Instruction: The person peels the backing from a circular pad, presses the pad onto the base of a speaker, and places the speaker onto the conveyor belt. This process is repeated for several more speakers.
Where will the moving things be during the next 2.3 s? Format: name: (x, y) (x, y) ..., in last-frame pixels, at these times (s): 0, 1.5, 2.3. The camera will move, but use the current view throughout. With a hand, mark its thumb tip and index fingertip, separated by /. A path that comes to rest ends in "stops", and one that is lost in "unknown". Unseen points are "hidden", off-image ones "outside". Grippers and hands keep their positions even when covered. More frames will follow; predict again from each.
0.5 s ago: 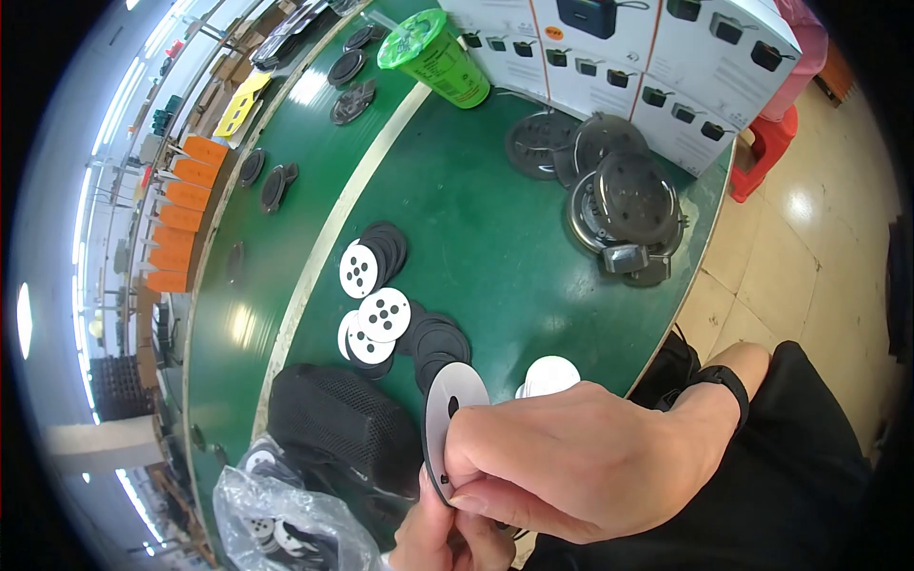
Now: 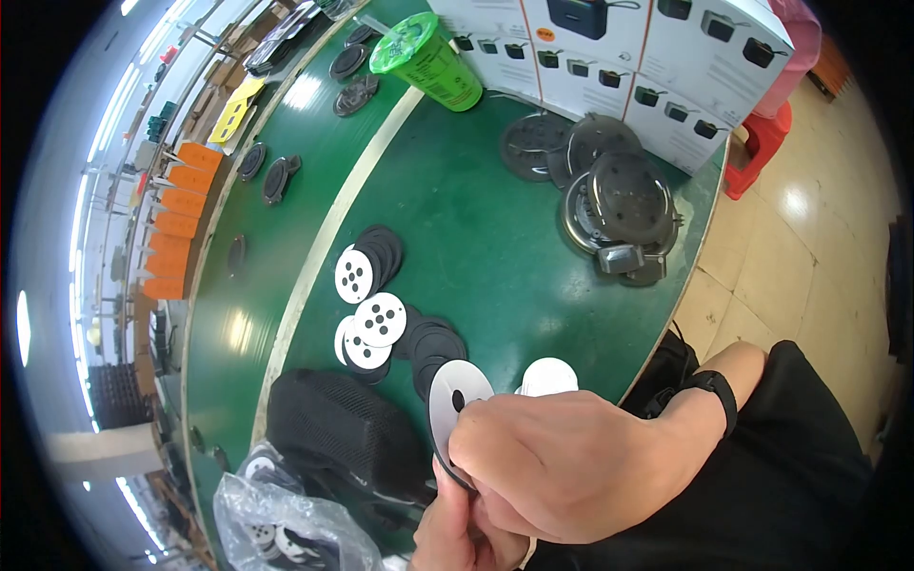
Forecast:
black circular pad with holes: (460, 425) (418, 346) (538, 289)
white round backing paper: (461, 407) (526, 405) (478, 356)
left hand: (490, 503)/(442, 459) (380, 362)/(373, 318) (345, 127)/(317, 111)
right hand: (483, 471)/(488, 464) (571, 381)/(554, 368) (587, 260)/(556, 259)

